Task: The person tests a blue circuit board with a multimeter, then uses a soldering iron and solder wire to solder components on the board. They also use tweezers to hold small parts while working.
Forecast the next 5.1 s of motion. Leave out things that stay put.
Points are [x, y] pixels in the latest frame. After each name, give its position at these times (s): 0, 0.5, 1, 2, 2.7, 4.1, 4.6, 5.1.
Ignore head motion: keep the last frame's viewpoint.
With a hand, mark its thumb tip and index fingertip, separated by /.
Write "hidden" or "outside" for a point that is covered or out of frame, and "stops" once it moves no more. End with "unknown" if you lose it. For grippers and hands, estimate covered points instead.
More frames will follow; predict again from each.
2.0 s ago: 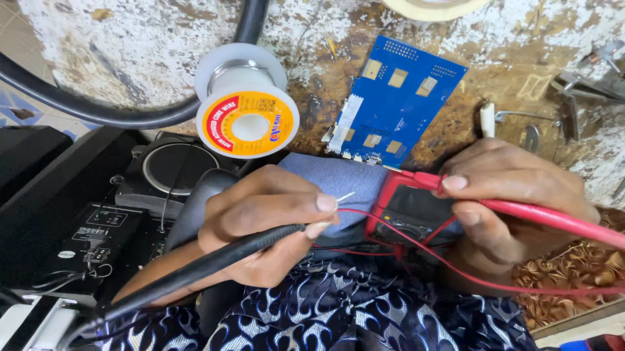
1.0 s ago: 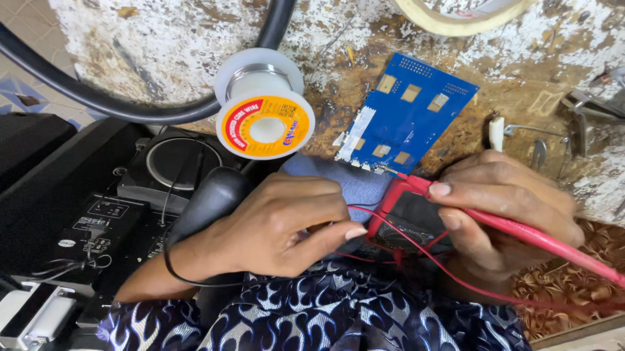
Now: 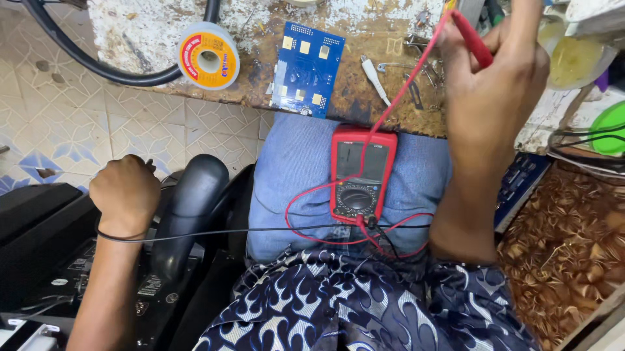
black multimeter probe: [149, 165] [142, 161] [171, 174] [298, 242] [234, 142] [224, 129] [230, 114] [233, 108]
red multimeter probe: [473, 41] [348, 80] [316, 68] [344, 245] [387, 170] [395, 114] stops
laminated metal transformer core: [467, 12] [334, 54] [303, 48] stops
left hand: [148, 166]/[137, 176] [144, 180]/[134, 189] [167, 208]/[160, 212] [299, 220]/[309, 165] [283, 130]/[305, 104] [277, 118]/[278, 95] [274, 105]/[282, 90] [275, 101]/[281, 85]
right hand: [446, 21]/[485, 24] [346, 77]/[327, 23] [289, 73]/[305, 11] [282, 223]/[290, 203] [334, 169]/[333, 131] [356, 126]/[357, 112] [355, 124]/[352, 110] [357, 124]/[352, 110]

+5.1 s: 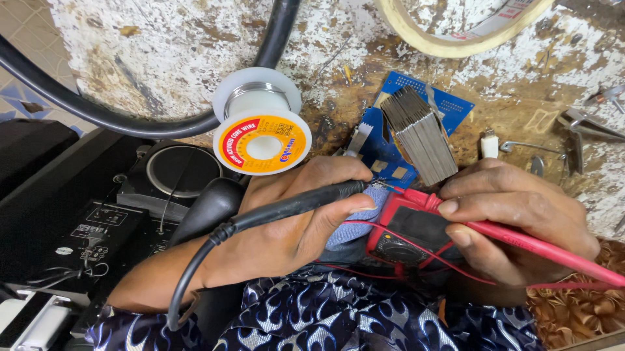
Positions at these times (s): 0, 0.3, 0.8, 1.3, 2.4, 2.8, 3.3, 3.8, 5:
black multimeter probe: [298, 203] [311, 191] [340, 164] [341, 137] [349, 141] [352, 140] [352, 142] [351, 141] [340, 154]
left hand: [360, 209]/[365, 172] [360, 206]/[365, 174] [375, 196]/[363, 166] [379, 189]/[358, 153] [383, 185]/[374, 135] [384, 186]/[364, 145] [381, 187]/[368, 146] [383, 189]/[358, 158] [382, 187]/[375, 161]

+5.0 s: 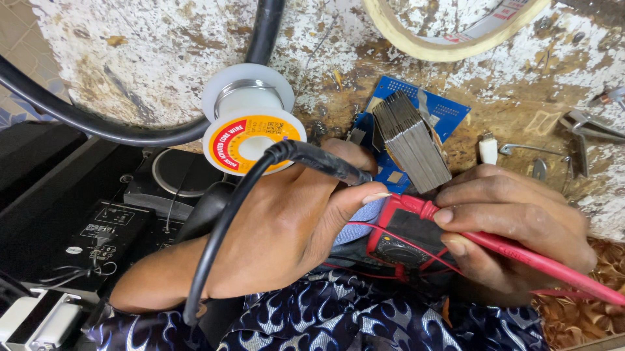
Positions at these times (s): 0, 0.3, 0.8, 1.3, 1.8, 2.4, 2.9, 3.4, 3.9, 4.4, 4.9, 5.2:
black multimeter probe: [330, 164] [334, 166] [338, 170] [339, 177] [340, 181] [342, 185] [343, 184] [344, 184] [344, 185] [343, 187] [340, 187] [334, 184]
red multimeter probe: [510, 250] [510, 250] [512, 252] [512, 253] [511, 263] stops
left hand: [372, 198]/[366, 171] [373, 200]/[366, 176] [379, 202]/[366, 177] [377, 201]/[363, 179] [379, 204]/[367, 173] [371, 207]/[388, 196] stops
right hand: [451, 241]/[443, 215] [450, 241]/[444, 213] [454, 240]/[445, 214] [452, 242]/[447, 217] [445, 244]/[442, 225] [449, 241]/[445, 225] stops

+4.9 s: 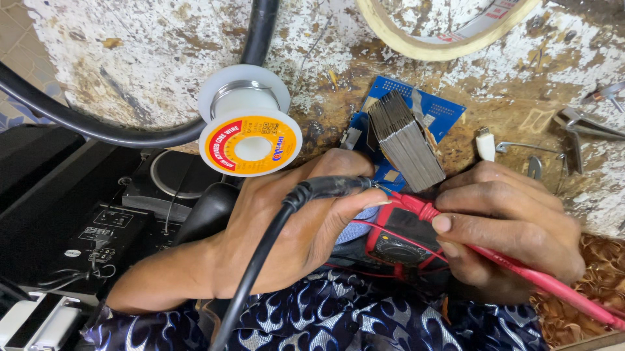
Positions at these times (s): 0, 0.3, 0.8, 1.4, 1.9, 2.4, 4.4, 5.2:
black multimeter probe: [335, 186] [329, 183] [275, 205] [295, 205] [294, 213] [295, 217] [347, 306] outside
red multimeter probe: [508, 264] [507, 262] [510, 267] [508, 263] [508, 266] [506, 266] outside [399, 272]
left hand: [367, 205]/[382, 196] [361, 204]/[383, 192] [350, 213]/[354, 186] [347, 216]/[354, 189] [349, 220]/[360, 192] [355, 223]/[358, 193] [355, 256]/[354, 227] [334, 339]/[329, 311]
right hand: [446, 242]/[441, 224] [446, 243]/[442, 223] [456, 246]/[444, 235] [462, 243]/[450, 231] [459, 252]/[449, 235] [455, 253]/[446, 233] [476, 270]/[477, 253] [379, 198]/[380, 197]

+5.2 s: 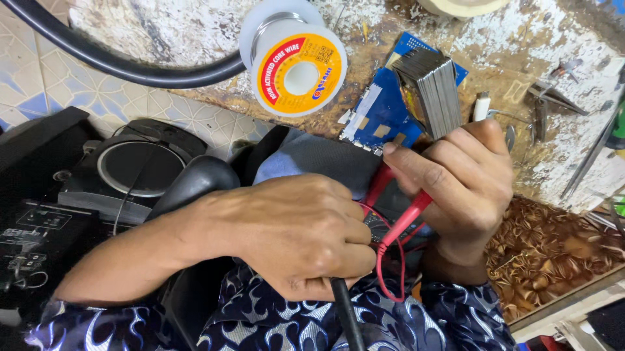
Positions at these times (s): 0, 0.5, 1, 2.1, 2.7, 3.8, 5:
black multimeter probe: [344, 307] [342, 297] [342, 296] [344, 298] [330, 297] [330, 298] [384, 300]
red multimeter probe: [410, 214] [411, 223] [400, 216] [399, 214] [396, 207] [416, 204] [452, 289]
left hand: [346, 289]/[339, 264] [345, 268]/[337, 246] [343, 269]/[329, 244] [377, 263]/[342, 247] [388, 268]/[347, 246] [387, 269]/[347, 247] [380, 340]/[384, 298]
right hand: [394, 148]/[390, 152] [399, 156]/[394, 152] [399, 142]/[393, 149] [406, 232]/[411, 226] [396, 222]/[400, 217] [415, 224]/[416, 211] [442, 305]/[455, 300]

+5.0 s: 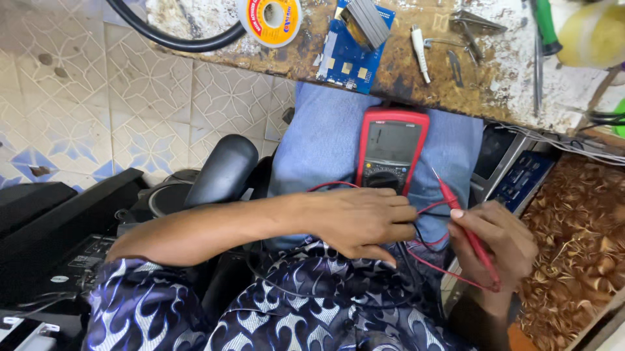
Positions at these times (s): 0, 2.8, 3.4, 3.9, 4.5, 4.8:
black multimeter probe: [407, 261] [402, 247] stops
red multimeter probe: [463, 222] [439, 220] stops
solder wire spool with orange label: [270, 16] [284, 94] [296, 112] [297, 106] stops
soldering iron: hidden [532, 117] [514, 121] [469, 99] [460, 100] [467, 100]
left hand: [397, 269]/[397, 236] [333, 96]/[304, 76] [304, 93]/[302, 86] [301, 84]/[304, 83] stops
right hand: [447, 222]/[456, 213] [581, 148]/[588, 115] [528, 91]/[541, 90] [523, 107]/[500, 109] [513, 113]/[492, 103] [519, 108]/[494, 104]

